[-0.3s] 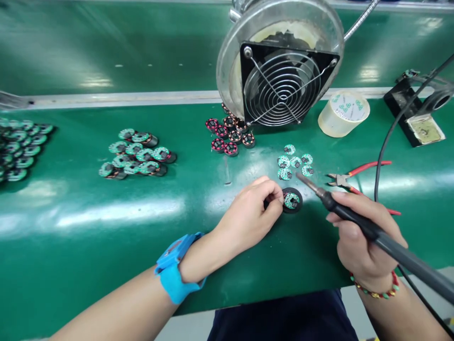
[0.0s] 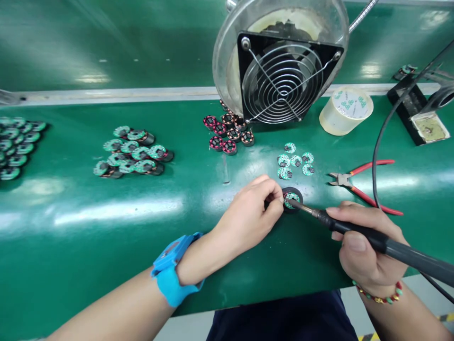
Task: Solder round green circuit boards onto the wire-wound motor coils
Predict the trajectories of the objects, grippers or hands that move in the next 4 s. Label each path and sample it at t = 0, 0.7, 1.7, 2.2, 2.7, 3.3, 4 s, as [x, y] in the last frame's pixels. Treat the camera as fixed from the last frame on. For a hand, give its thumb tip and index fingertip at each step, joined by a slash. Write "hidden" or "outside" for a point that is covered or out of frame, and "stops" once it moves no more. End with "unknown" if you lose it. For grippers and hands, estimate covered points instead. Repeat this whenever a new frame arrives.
soldering iron: [371, 232] [369, 233] [320, 213] [328, 220] [315, 227] [343, 206] [339, 203]
motor coil with green circuit board: [292, 200] [291, 201] [296, 207] [305, 210] [302, 216] [198, 174] hidden
left hand: [275, 198]/[278, 208] [276, 198]/[279, 208] [295, 206]/[302, 194] [298, 205]/[305, 188] [309, 200]/[316, 199] [213, 173]/[222, 172] [209, 130]/[218, 123]

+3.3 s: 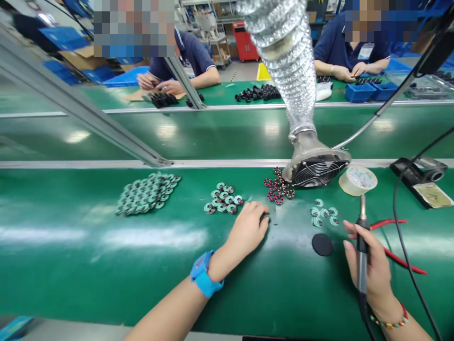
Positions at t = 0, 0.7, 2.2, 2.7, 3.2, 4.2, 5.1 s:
soldering iron: [362, 251] [359, 249] [346, 256] [354, 251] [351, 243] [358, 251] [339, 251]
motor coil with green circuit board: [265, 217] hidden [240, 204] stops
red wire-wound motor coil: [268, 183] [265, 182] [327, 249] [332, 240] [323, 241] [319, 241] [320, 244]
round green circuit board: hidden hidden hidden hidden hidden [334, 242] [323, 242]
left hand: [267, 216]/[271, 215] [264, 185]/[269, 181] [321, 240]/[315, 255] [294, 226]/[289, 235] [311, 225]/[317, 219] [319, 247]/[322, 241] [313, 240]/[316, 245]
right hand: [343, 244]/[350, 225] [346, 240]/[346, 227] [324, 258]/[326, 238] [331, 247]/[332, 229] [334, 242]/[335, 222] [338, 253]/[340, 228] [326, 249]/[319, 230]

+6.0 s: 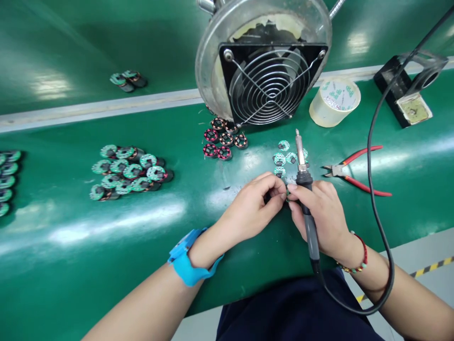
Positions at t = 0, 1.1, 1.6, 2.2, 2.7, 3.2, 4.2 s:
soldering iron: [307, 207] hidden hidden [344, 220] [309, 207] stops
left hand: [281, 193]/[283, 200] [276, 194]/[278, 200] [276, 193]/[278, 199] [275, 194]/[278, 200] [273, 195]/[278, 201] [275, 195]/[285, 204] [283, 209]/[275, 209]

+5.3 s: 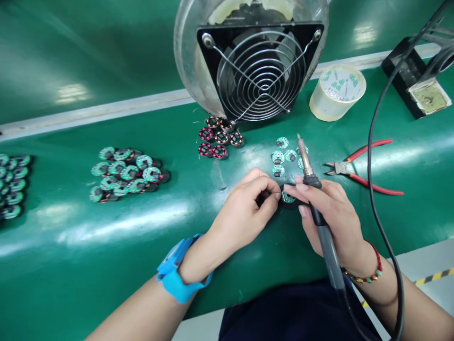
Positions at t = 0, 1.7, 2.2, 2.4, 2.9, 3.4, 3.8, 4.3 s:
soldering iron: [319, 218] hidden [358, 230] [358, 231] [314, 207] stops
left hand: [274, 192]/[279, 200] [272, 194]/[275, 203] [272, 194]/[276, 202] [271, 194]/[275, 202] [272, 194]/[275, 201] [272, 195]/[284, 201] [268, 203]/[280, 200] [283, 207]/[280, 205]

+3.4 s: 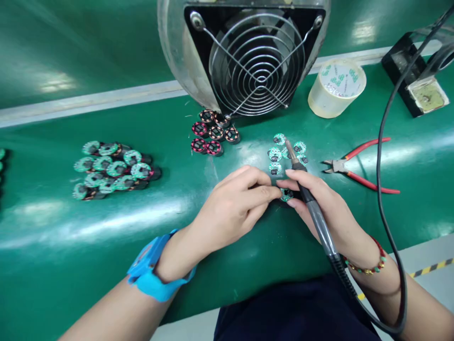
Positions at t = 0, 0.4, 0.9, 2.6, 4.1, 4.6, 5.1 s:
soldering iron: [312, 205] [310, 205] [309, 205] [312, 221] hidden hidden [360, 210]
left hand: [269, 193]/[281, 199] [264, 202]/[277, 199] [280, 206]/[277, 204] [272, 195]/[277, 203] [272, 193]/[274, 202] stops
right hand: [291, 202]/[284, 174] [292, 201]/[284, 175] [292, 200]/[283, 175] [296, 210]/[282, 191] unknown

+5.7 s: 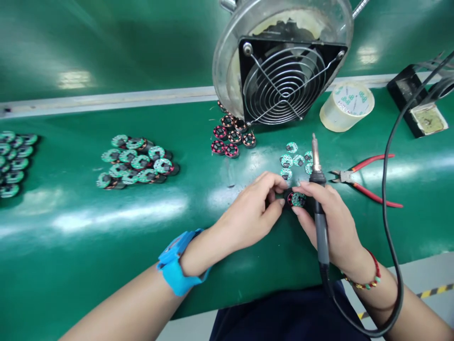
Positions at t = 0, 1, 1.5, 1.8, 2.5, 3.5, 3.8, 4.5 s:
soldering iron: [319, 210] [337, 227] [318, 223] [345, 216] [383, 186] [310, 219] [310, 223] [315, 204]
red wire-wound motor coil: [292, 199] [299, 210] [292, 209] [225, 165] hidden [182, 165] stops
round green circuit board: [298, 199] [307, 212] [294, 208] [229, 169] hidden [176, 164] stops
red wire-wound motor coil: [218, 148] [218, 148] [218, 148] [218, 148] [218, 152] [289, 216] [288, 219] [298, 198]
left hand: [281, 199]/[289, 195] [303, 202]/[308, 194] [296, 206]/[306, 194] [230, 173]/[235, 165] [218, 159]/[222, 157] [277, 203]/[267, 223] [283, 208]/[273, 216] [267, 184]/[267, 185]
right hand: [297, 207]/[295, 184] [308, 219]/[309, 201] [297, 216]/[294, 194] [315, 207]/[318, 179] [347, 173]/[347, 148] [287, 222]/[282, 203] [287, 225]/[277, 206] [296, 205]/[290, 191]

